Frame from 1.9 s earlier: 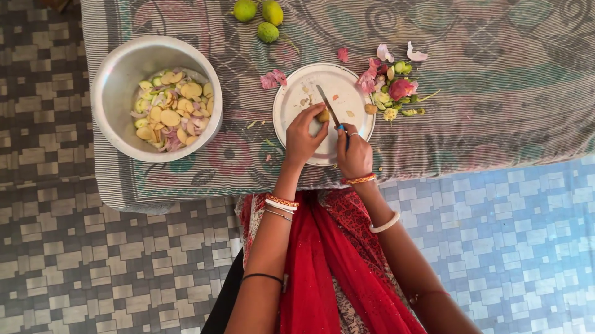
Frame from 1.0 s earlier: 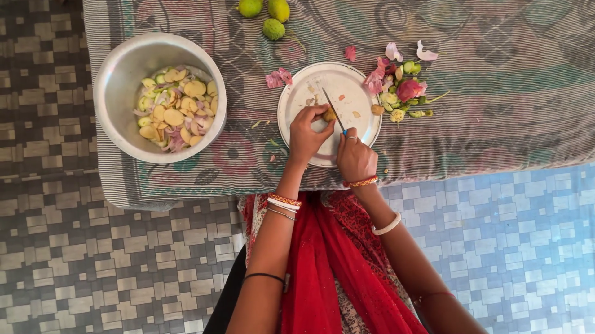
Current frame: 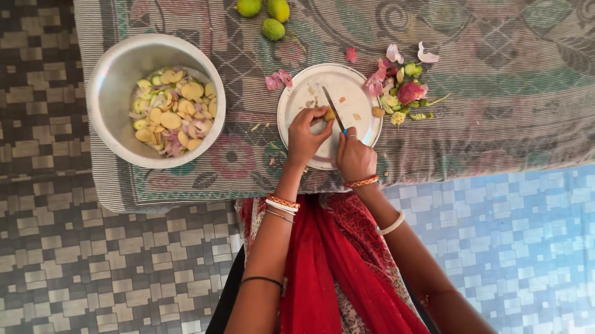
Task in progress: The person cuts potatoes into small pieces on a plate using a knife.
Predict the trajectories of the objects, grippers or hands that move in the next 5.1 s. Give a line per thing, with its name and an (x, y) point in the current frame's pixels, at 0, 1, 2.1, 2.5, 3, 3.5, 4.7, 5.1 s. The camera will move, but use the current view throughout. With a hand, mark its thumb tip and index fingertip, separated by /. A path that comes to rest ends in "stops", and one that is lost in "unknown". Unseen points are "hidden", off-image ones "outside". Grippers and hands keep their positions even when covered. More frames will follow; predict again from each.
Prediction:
blue-handled knife: (338, 120) (334, 118) (333, 119) (339, 135) (337, 121) (336, 117) (333, 115) (349, 138)
right hand: (341, 134)/(348, 138) (335, 134)/(345, 136) (335, 137)/(346, 136) (341, 152)/(351, 151) (340, 136)/(349, 137) (339, 130)/(347, 132) (336, 128)/(346, 128) (350, 152)/(360, 154)

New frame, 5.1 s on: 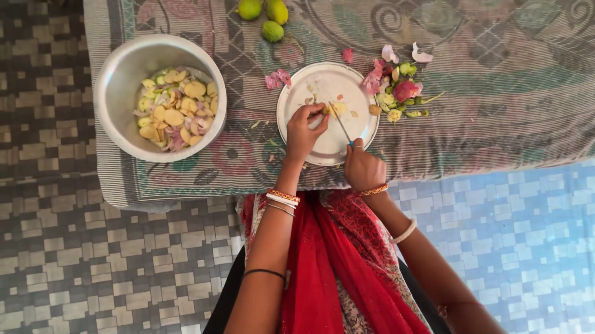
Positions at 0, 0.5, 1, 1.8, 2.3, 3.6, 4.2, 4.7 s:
blue-handled knife: (346, 134) (336, 121) (334, 117) (330, 110) (330, 112) (332, 116) (329, 112) (337, 128)
right hand: (347, 147)/(356, 149) (338, 133)/(347, 136) (335, 128)/(342, 131) (332, 120)/(337, 123) (332, 123)/(338, 126) (334, 129)/(343, 132) (332, 126)/(341, 127) (338, 140)/(346, 145)

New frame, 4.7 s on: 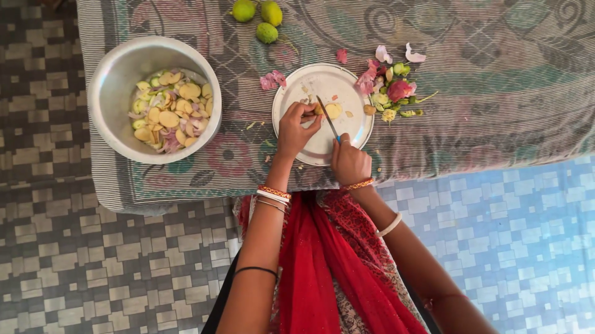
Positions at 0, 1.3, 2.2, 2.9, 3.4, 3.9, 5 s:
blue-handled knife: (333, 128) (327, 117) stops
right hand: (334, 140)/(342, 144) (329, 129)/(338, 131) (329, 129)/(338, 131) (329, 126)/(338, 130) (326, 127)/(336, 128) (327, 130)/(336, 133) (331, 132)/(340, 132)

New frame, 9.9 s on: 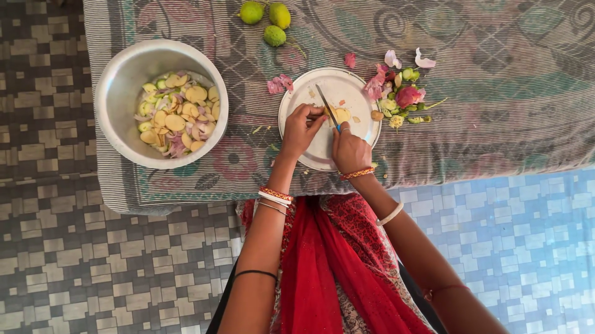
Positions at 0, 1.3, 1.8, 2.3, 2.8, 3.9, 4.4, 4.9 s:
blue-handled knife: (333, 117) (333, 122) (345, 133) (338, 136) stops
small potato: (326, 111) (325, 110) (310, 112) (301, 109) (291, 107) stops
bunch of potato slices: (342, 115) (342, 115) (342, 115) (342, 115) (333, 110) (338, 104) (216, 73) (169, 87)
left hand: (325, 118)/(321, 111) (327, 117)/(323, 105) (321, 114)/(318, 107) (306, 126)/(307, 118) (324, 123)/(323, 120) (333, 105)/(335, 93) (208, 75)/(195, 63) (168, 95)/(151, 81)
right hand: (334, 130)/(342, 133) (334, 132)/(342, 134) (348, 146)/(350, 153) (345, 148)/(356, 139) (334, 121)/(326, 102) (333, 107)/(337, 98) (219, 75)/(199, 65) (173, 97)/(160, 91)

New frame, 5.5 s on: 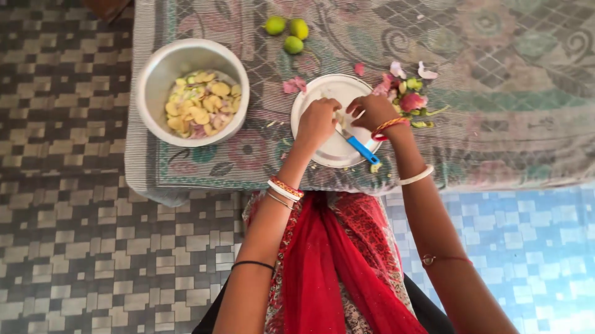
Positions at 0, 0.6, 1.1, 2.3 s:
left hand: (337, 119)/(342, 107) (338, 115)/(338, 113) (338, 122)/(340, 114) (226, 117)/(220, 105)
right hand: (355, 123)/(351, 113) (346, 128)/(348, 121) (345, 117)/(349, 112) (231, 117)/(224, 105)

